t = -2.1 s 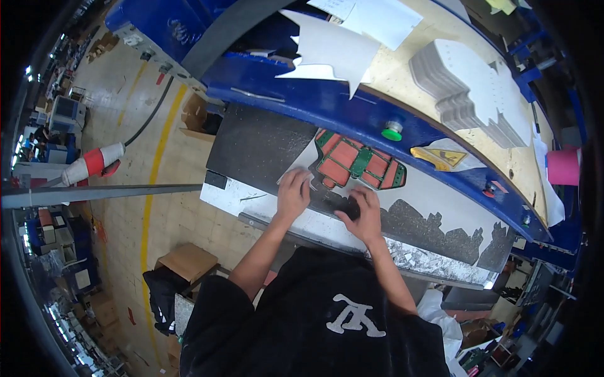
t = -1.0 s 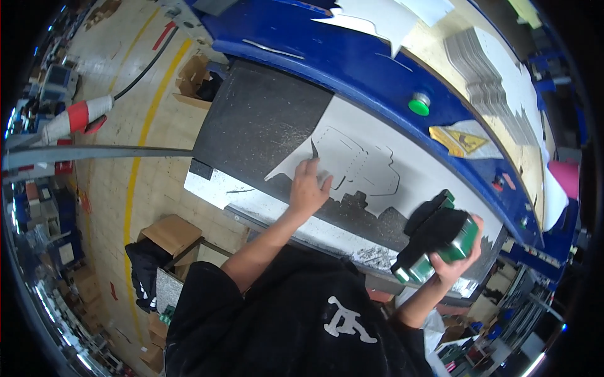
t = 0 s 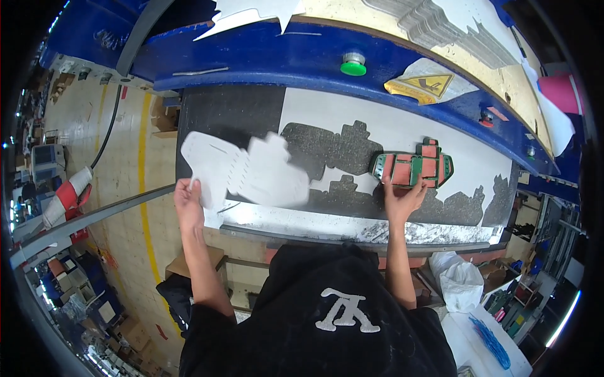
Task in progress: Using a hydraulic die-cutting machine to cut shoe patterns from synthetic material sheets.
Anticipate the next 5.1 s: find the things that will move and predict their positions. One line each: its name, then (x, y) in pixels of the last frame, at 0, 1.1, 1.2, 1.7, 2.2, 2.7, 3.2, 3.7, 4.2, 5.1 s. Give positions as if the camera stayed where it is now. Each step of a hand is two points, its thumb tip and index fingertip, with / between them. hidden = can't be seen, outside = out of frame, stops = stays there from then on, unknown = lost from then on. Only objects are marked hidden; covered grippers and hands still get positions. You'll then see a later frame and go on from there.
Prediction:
green and red cutting die: (413, 168) (405, 164) (407, 162) (412, 153) (418, 153) (417, 149) (418, 154) (421, 160) (417, 151) (414, 148)
white cut shoe pattern piece: (243, 172) (231, 136) stops
left hand: (198, 178)/(196, 182) (374, 196)/(361, 164) (373, 187)/(365, 158) (386, 182)/(366, 142) (396, 184)/(374, 143) (380, 160)/(356, 144) (394, 188)/(374, 138) (391, 195)/(380, 147) (389, 181)/(380, 156) (390, 179)/(375, 156)
right hand: (384, 179)/(422, 173) (419, 178)/(446, 157) (420, 176)/(446, 155) (424, 178)/(446, 161) (427, 176)/(453, 160) (407, 199)/(429, 189) (426, 174)/(451, 155) (424, 181)/(440, 179) (425, 177)/(442, 173) (424, 174)/(440, 167)

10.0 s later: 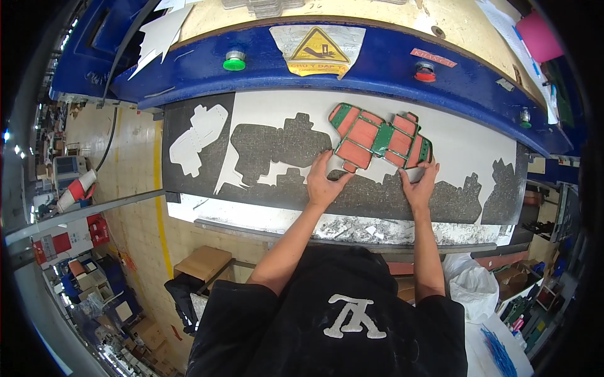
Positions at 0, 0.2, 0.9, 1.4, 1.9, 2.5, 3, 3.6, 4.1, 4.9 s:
green and red cutting die: (382, 139) (381, 139) (363, 141) stops
sliding press table with black cutting board: (344, 170) (344, 170) (349, 173) (353, 166) (345, 157) (326, 137) (324, 157) (332, 191) stops
black control knob: hidden hidden hidden hidden hidden (69, 173) (69, 173) (86, 146) (96, 132) (71, 124)
left hand: (352, 173)/(331, 152) (351, 174)/(331, 152) (277, 156)/(260, 145) (212, 123)/(209, 133) (308, 226)/(299, 214) (321, 219)/(310, 207) (264, 214)/(259, 209) (94, 142)/(94, 144) (101, 139)/(97, 137) (241, 227)/(241, 223)
right hand: (402, 170)/(420, 163) (400, 170)/(419, 164) (374, 230)/(382, 223) (362, 239)/(365, 231) (365, 233)/(368, 225) (371, 221)/(379, 213) (366, 239)/(374, 232) (354, 264)/(359, 255) (248, 156)/(267, 159) (314, 234)/(323, 228)

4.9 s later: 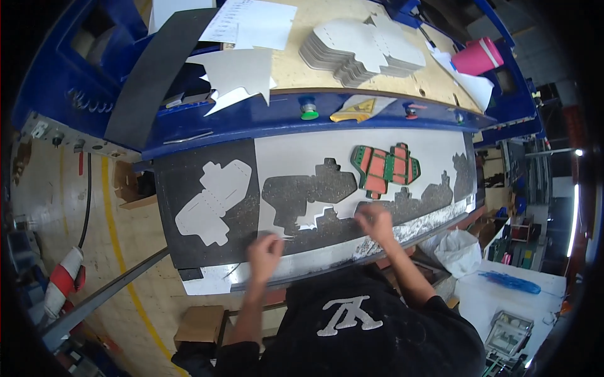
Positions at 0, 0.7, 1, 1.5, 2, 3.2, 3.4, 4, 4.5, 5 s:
green and red cutting die: (387, 169) (392, 170) (452, 181) (427, 182) (427, 182) (427, 182) (419, 177) (424, 164) (431, 155) (432, 152)
white cut shoe pattern piece: hidden hidden (374, 171) (374, 172) (372, 173) (282, 194) (213, 211) (222, 184) (262, 184) (262, 184)
left hand: (281, 240)/(278, 236) (342, 185)/(336, 166) (356, 184)/(331, 177) (349, 178)/(340, 182) (353, 186)/(335, 185) (251, 217)/(241, 213) (189, 229)/(178, 232) (231, 210)/(208, 208) (412, 191)/(400, 163) (414, 179)/(401, 159)
right hand: (356, 218)/(361, 210) (381, 172)/(384, 144) (460, 179)/(468, 160) (387, 203)/(389, 187) (373, 194)/(361, 196) (385, 200)/(388, 189) (410, 187)/(429, 179) (405, 174)/(425, 168) (430, 169)/(437, 154) (433, 163)/(440, 157)

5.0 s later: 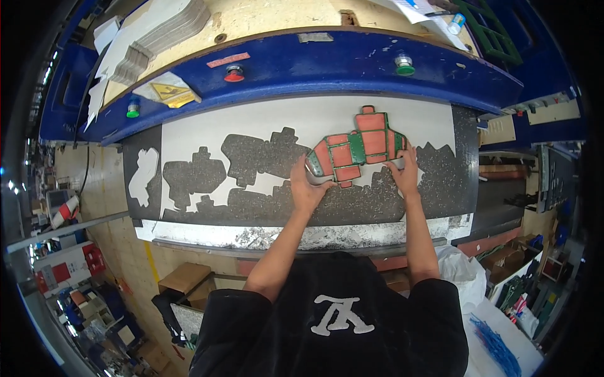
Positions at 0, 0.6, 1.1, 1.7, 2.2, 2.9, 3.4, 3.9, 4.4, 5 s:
green and red cutting die: (357, 148) (367, 150) (357, 146) (353, 142) (357, 145) (366, 139) (363, 147) (270, 209) (179, 184) (172, 181)
large white material sheet: (310, 130) (310, 130) (310, 130) (310, 130) (310, 130) (303, 134) (297, 133) (328, 144) (335, 156) (318, 158)
left hand: (333, 181)/(303, 154) (335, 177)/(316, 156) (353, 197)/(329, 162) (328, 183)/(308, 163) (333, 183)/(314, 159) (370, 162)/(347, 121) (365, 165)/(361, 123) (280, 227)/(269, 190) (191, 193)/(166, 173) (213, 182)/(198, 178)
right hand: (385, 162)/(398, 155) (391, 163)/(405, 154) (391, 177)/(416, 158) (363, 189)/(373, 175) (347, 193)/(376, 168) (397, 180)/(424, 170) (411, 173)/(418, 176) (439, 199)/(447, 203) (399, 198)/(426, 197) (397, 201)/(406, 213)

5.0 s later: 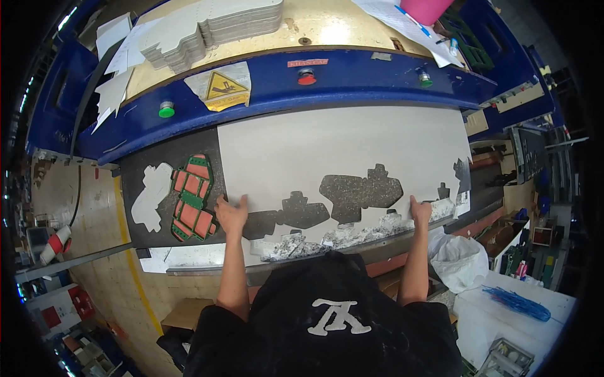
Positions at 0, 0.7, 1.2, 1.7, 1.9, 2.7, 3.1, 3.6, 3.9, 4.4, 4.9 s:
green and red cutting die: (192, 199) (195, 194) (204, 192) (271, 160) (268, 161) (273, 158) (264, 154) (254, 157) (247, 150) (249, 150) (252, 146)
large white material sheet: (340, 165) (334, 157) (336, 150) stops
left hand: (241, 196)/(222, 194) (214, 197)/(185, 190) (217, 199)/(196, 174) (271, 185)/(249, 145) (257, 204)/(218, 168) (257, 199)/(227, 169) (238, 187)/(217, 174) (265, 210)/(235, 175) (255, 198)/(225, 173) (251, 204)/(224, 179) (252, 195)/(227, 173)
right hand: (410, 194)/(418, 204) (406, 193)/(410, 206) (361, 179)/(376, 167) (297, 175)/(308, 157) (292, 174)/(306, 162) (292, 176)/(308, 164) (295, 189)/(306, 174) (275, 189)/(279, 154) (267, 179)/(270, 147) (267, 184)/(269, 151) (271, 177)/(273, 146)

